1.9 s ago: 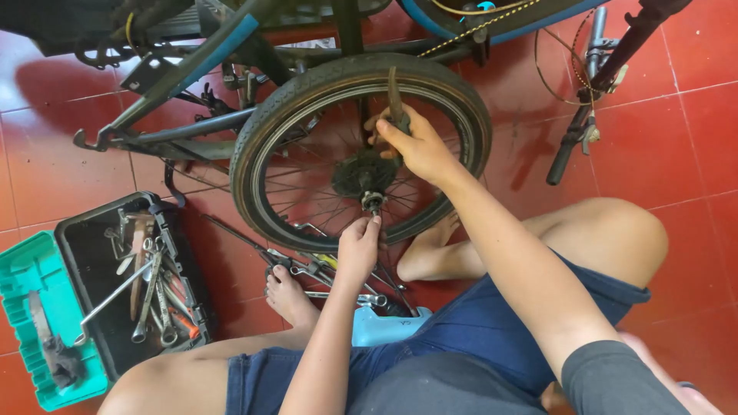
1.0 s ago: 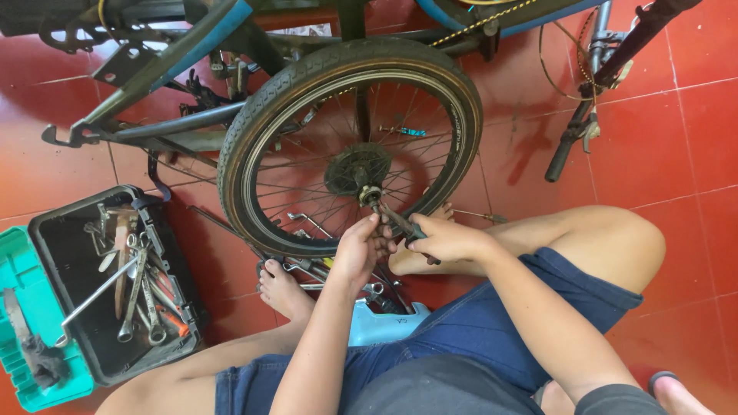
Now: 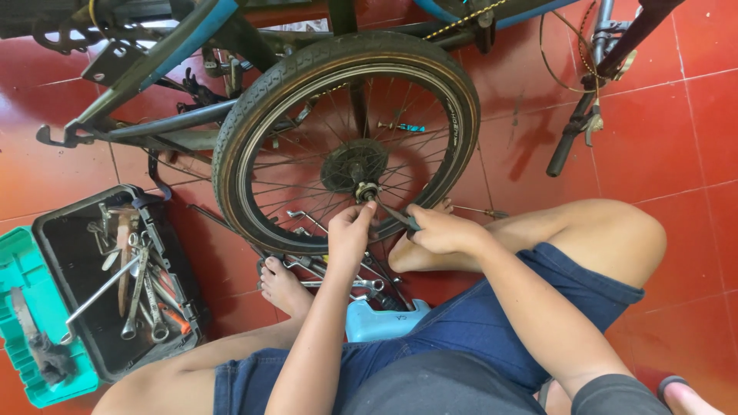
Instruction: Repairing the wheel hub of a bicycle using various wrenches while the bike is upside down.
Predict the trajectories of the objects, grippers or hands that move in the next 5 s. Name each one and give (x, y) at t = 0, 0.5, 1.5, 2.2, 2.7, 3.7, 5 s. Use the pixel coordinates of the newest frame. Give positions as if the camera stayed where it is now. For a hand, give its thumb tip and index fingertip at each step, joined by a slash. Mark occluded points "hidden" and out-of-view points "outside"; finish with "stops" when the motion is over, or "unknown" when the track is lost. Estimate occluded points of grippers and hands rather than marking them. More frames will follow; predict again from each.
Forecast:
dark metal pliers: (402, 218) (408, 212) (393, 204) (388, 199) (388, 199) (387, 200) (387, 211)
left hand: (371, 204)/(375, 212) (373, 212)/(382, 219) (373, 213)/(381, 221) (369, 221)/(366, 207) (367, 223)/(369, 197) (371, 203)/(369, 195) (376, 226)/(376, 216)
right hand: (414, 236)/(409, 218) (410, 232)/(403, 216) (407, 218)/(399, 212) (411, 206)/(398, 214) (408, 207)/(398, 216) (406, 206)/(395, 213) (397, 223)/(389, 224)

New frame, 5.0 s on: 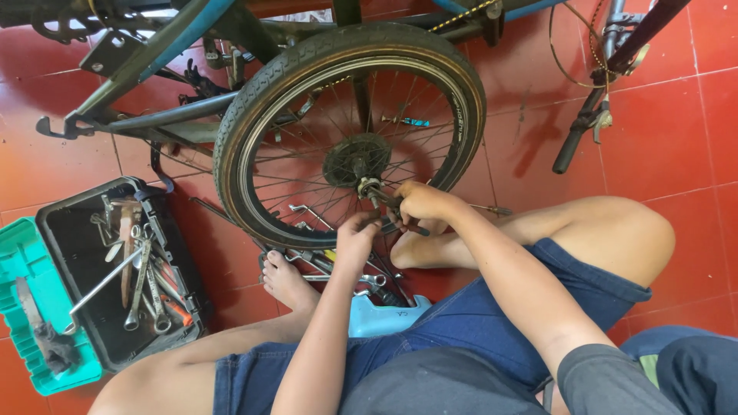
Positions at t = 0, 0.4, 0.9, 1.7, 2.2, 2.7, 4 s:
dark metal pliers: (392, 207) (392, 207) (380, 215) (377, 221) (368, 220) (357, 212) (359, 207)
left hand: (380, 222)/(380, 212) (371, 230)/(369, 220) (380, 210)/(382, 207) (400, 249)/(395, 238) (375, 248)/(377, 232) (349, 236)/(356, 225) (362, 227)/(356, 232)
right hand: (402, 220)/(394, 220) (402, 223)/(392, 221) (371, 245)/(368, 218) (376, 238)/(383, 221) (376, 198)/(376, 208) (380, 201)/(381, 212) (373, 186)/(377, 204)

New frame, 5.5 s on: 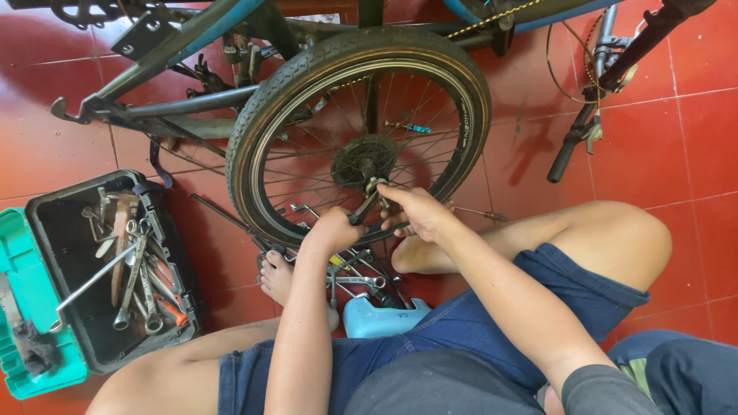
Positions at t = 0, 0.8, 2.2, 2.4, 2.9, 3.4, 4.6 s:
right hand: (378, 187)/(378, 205) (375, 186)/(380, 206) (395, 166)/(387, 194) (391, 173)/(390, 201) (386, 182)/(385, 199) (378, 179)/(378, 209) (378, 190)/(394, 209)

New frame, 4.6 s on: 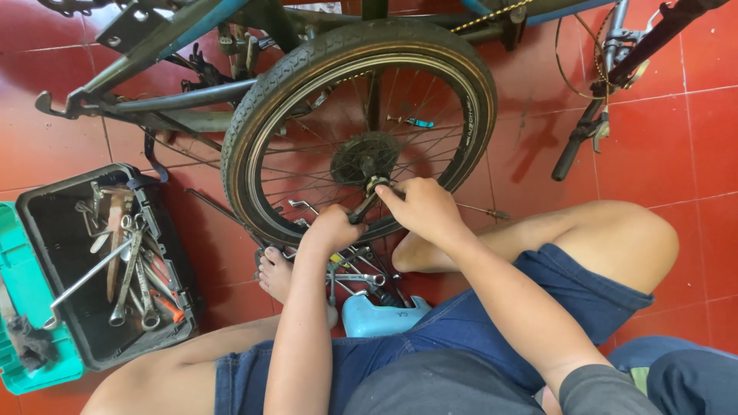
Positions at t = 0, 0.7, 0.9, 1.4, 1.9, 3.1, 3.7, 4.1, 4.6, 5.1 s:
right hand: (380, 189)/(396, 208) (382, 195)/(386, 213) (377, 199)/(394, 209) (376, 197)/(395, 205) (379, 201)/(391, 192) (419, 164)/(389, 190) (377, 190)/(389, 203) (373, 203)/(400, 199) stops

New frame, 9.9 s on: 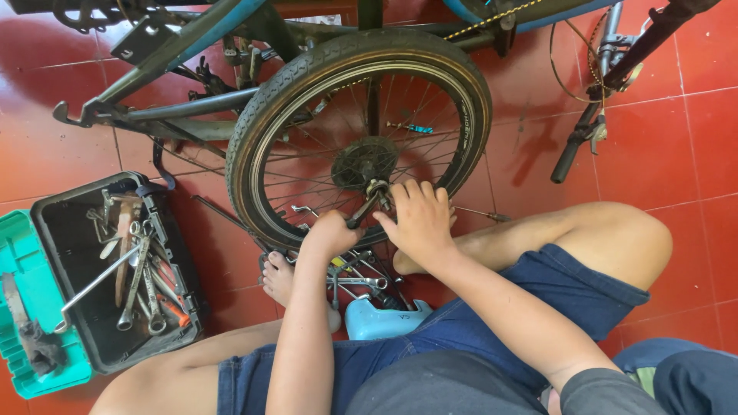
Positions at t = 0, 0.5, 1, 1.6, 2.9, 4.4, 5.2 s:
dark metal pliers: (361, 212) (362, 213) (367, 209) (363, 211) (366, 209) (356, 225) (307, 296)
left hand: (363, 232)/(356, 232) (368, 231)/(358, 232) (371, 231)/(360, 230) (369, 231)/(356, 231) (368, 231)/(355, 231) (366, 251)/(356, 246) (288, 300)/(250, 285)
right hand: (379, 215)/(395, 194) (377, 197)/(393, 204) (377, 203)/(395, 203) (378, 202)/(399, 205) (378, 205)/(400, 201) (393, 239)/(399, 219) (347, 292)/(340, 274)

